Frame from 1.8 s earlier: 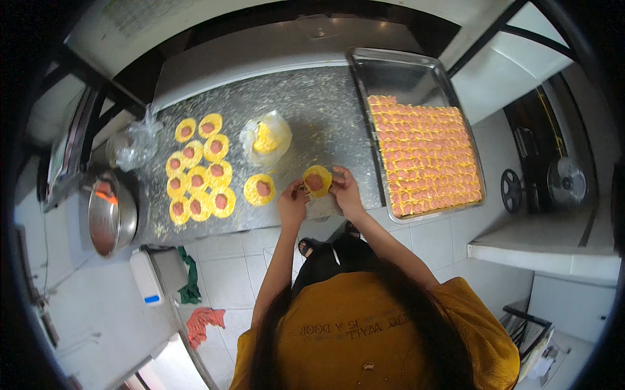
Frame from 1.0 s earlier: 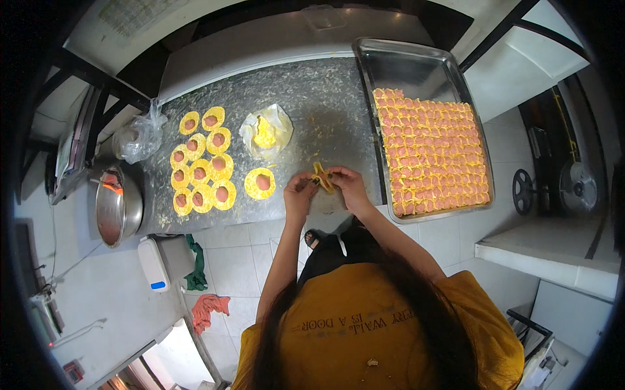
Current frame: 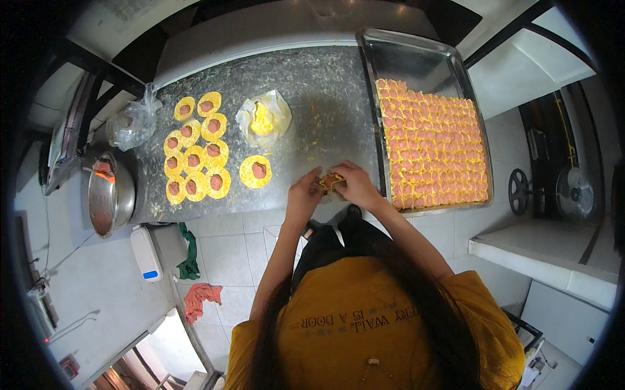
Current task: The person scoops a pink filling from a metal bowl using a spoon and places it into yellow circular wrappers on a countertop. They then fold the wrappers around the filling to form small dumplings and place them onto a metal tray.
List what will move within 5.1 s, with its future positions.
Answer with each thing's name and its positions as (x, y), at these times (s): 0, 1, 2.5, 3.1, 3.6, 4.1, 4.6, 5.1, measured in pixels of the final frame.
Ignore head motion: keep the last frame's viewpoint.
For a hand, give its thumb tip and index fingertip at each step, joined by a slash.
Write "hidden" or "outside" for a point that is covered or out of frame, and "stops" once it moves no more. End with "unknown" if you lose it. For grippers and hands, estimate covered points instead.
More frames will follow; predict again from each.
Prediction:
yellow dumpling wrapper with pink filling: (329, 182) (329, 183) (331, 178) (330, 180) (404, 83) (398, 90) (399, 90) hidden
left hand: (322, 190)/(321, 174) (326, 189)/(325, 177) (329, 185)/(328, 174) (306, 191)/(301, 182) (284, 233)/(280, 226) (292, 235)/(291, 228) (263, 224)/(262, 219) (251, 195)/(245, 191)
right hand: (341, 183)/(331, 170) (342, 185)/(336, 176) (341, 181)/(335, 173) (336, 182)/(330, 174) (407, 85)/(405, 80) (401, 87)/(396, 86) (404, 83)/(394, 82) (399, 78)/(393, 69)

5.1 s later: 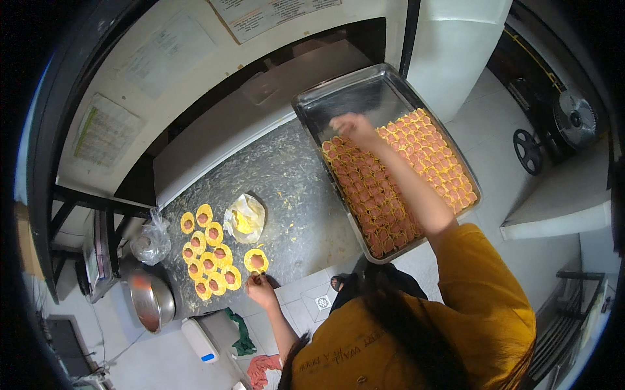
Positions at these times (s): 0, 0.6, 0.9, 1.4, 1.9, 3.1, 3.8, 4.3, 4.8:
yellow dumpling wrapper with pink filling: (256, 261) (282, 250) (291, 253) (307, 247) (308, 243) (315, 247) (314, 252) (318, 250) (316, 245)
left hand: (263, 277)/(257, 276) (273, 254)/(280, 245) (280, 248)/(288, 242) (297, 245)/(303, 238) (308, 250)/(307, 238) (316, 254)/(309, 247) (317, 257)/(312, 248) (317, 253)/(313, 246) (316, 247)/(313, 242)
right hand: (341, 130)/(332, 125) (297, 241)/(293, 241) (305, 240)/(300, 240) (321, 234)/(314, 234) (323, 240)/(316, 232) (328, 242)/(318, 236) (327, 247)/(315, 242) (330, 245)/(318, 238) (327, 242)/(317, 237)

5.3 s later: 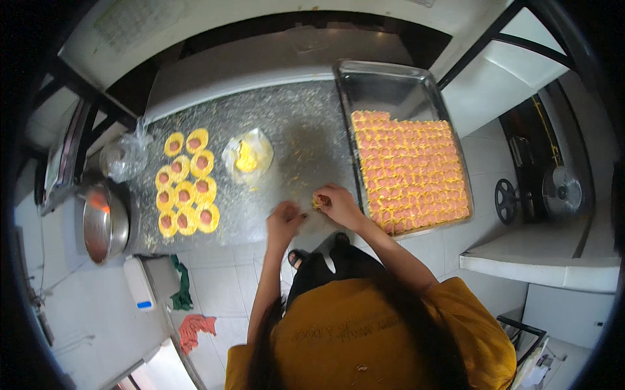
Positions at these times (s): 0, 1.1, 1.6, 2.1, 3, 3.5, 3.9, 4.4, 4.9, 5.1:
yellow dumpling wrapper with pink filling: (318, 201) (389, 117) (388, 120) hidden hidden hidden hidden hidden hidden hidden
yellow dumpling wrapper with pink filling: (207, 217) (207, 217) (203, 224) (267, 203) (310, 201) (318, 199) (320, 208) (322, 209) (326, 209) (327, 206)
left hand: (296, 214)/(292, 206) (206, 231)/(204, 239) (194, 234)/(196, 231) (243, 212)/(250, 200) (298, 206)/(300, 196) (304, 207)/(302, 196) (312, 212)/(309, 204) (319, 215)/(317, 203) stops
right hand: (326, 201)/(320, 193) (394, 122)/(382, 115) (400, 115)/(387, 103) (299, 192)/(292, 188) (316, 205)/(314, 196) (326, 206)/(323, 192) (325, 211)/(321, 198) (331, 209)/(325, 199) stops

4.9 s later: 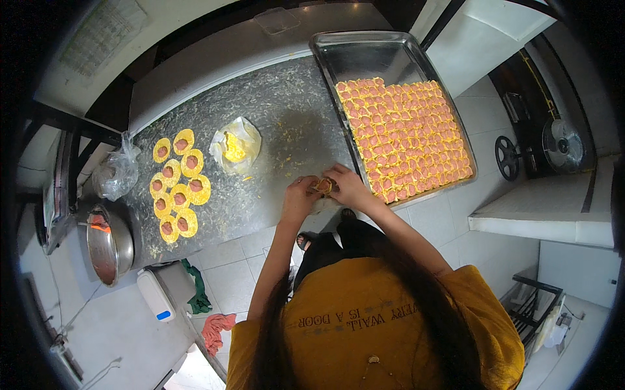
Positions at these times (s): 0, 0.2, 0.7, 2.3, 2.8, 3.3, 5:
yellow dumpling wrapper with pink filling: (323, 186) (324, 182) (325, 182) (382, 85) hidden hidden hidden
yellow dumpling wrapper with pink filling: (186, 223) (186, 223) (186, 223) (184, 227) (189, 231) (226, 211) (302, 190)
left hand: (320, 191)/(317, 182) (321, 190)/(317, 181) (322, 189)/(318, 180) (190, 236)/(190, 244) (188, 247)/(185, 243) (216, 218)/(216, 211) (302, 197)/(296, 185)
right hand: (330, 187)/(323, 175) (330, 184)/(323, 172) (332, 183)/(326, 174) (392, 84)/(381, 83) (398, 70)/(386, 63) (272, 173)/(264, 173) (318, 191)/(305, 178)

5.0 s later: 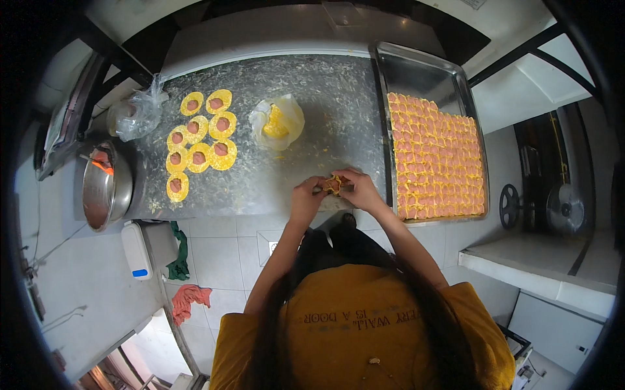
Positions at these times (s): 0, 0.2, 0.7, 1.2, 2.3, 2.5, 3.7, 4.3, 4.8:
yellow dumpling wrapper with pink filling: (334, 184) (335, 187) (337, 189) (338, 189) (342, 185) (342, 184) (429, 117) (430, 107) (429, 107)
yellow dumpling wrapper with pink filling: (177, 186) (177, 186) (177, 186) (177, 186) (177, 186) (177, 186) (172, 193) (187, 207) (239, 185)
left hand: (325, 191)/(323, 178) (329, 193)/(327, 180) (330, 195)/(328, 184) (335, 194)/(331, 185) (336, 191)/(335, 180) (337, 190)/(336, 179) (169, 202)/(169, 210) (179, 218)/(181, 205) (224, 196)/(230, 184)
right hand: (343, 190)/(335, 174) (343, 189)/(335, 178) (346, 187)/(340, 179) (346, 191)/(339, 183) (351, 190)/(344, 178) (350, 188)/(343, 177) (428, 126)/(428, 111) (435, 111)/(429, 104) (433, 108)/(426, 102)

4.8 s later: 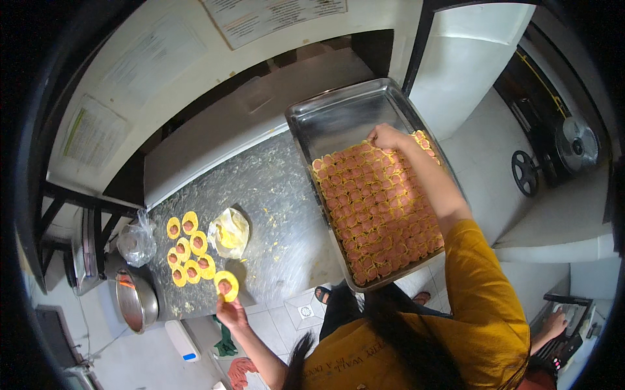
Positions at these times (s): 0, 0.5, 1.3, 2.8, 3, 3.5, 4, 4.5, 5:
yellow dumpling wrapper with pink filling: (227, 286) (267, 267) (267, 275) (281, 285) (282, 285) (284, 281) (284, 283) (285, 279) (286, 279)
left hand: (218, 297)/(220, 287) (264, 268)/(265, 258) (277, 270)/(274, 264) (295, 281)/(289, 272) (297, 282)/(292, 273) (298, 279)/(294, 269) (306, 274)/(301, 266) (301, 273)/(298, 265) (299, 274)/(295, 266)
right hand: (375, 142)/(368, 138) (288, 246)/(283, 244) (292, 263)/(286, 256) (303, 270)/(295, 264) (306, 275)/(296, 265) (307, 272)/(298, 263) (312, 271)/(304, 261) stops

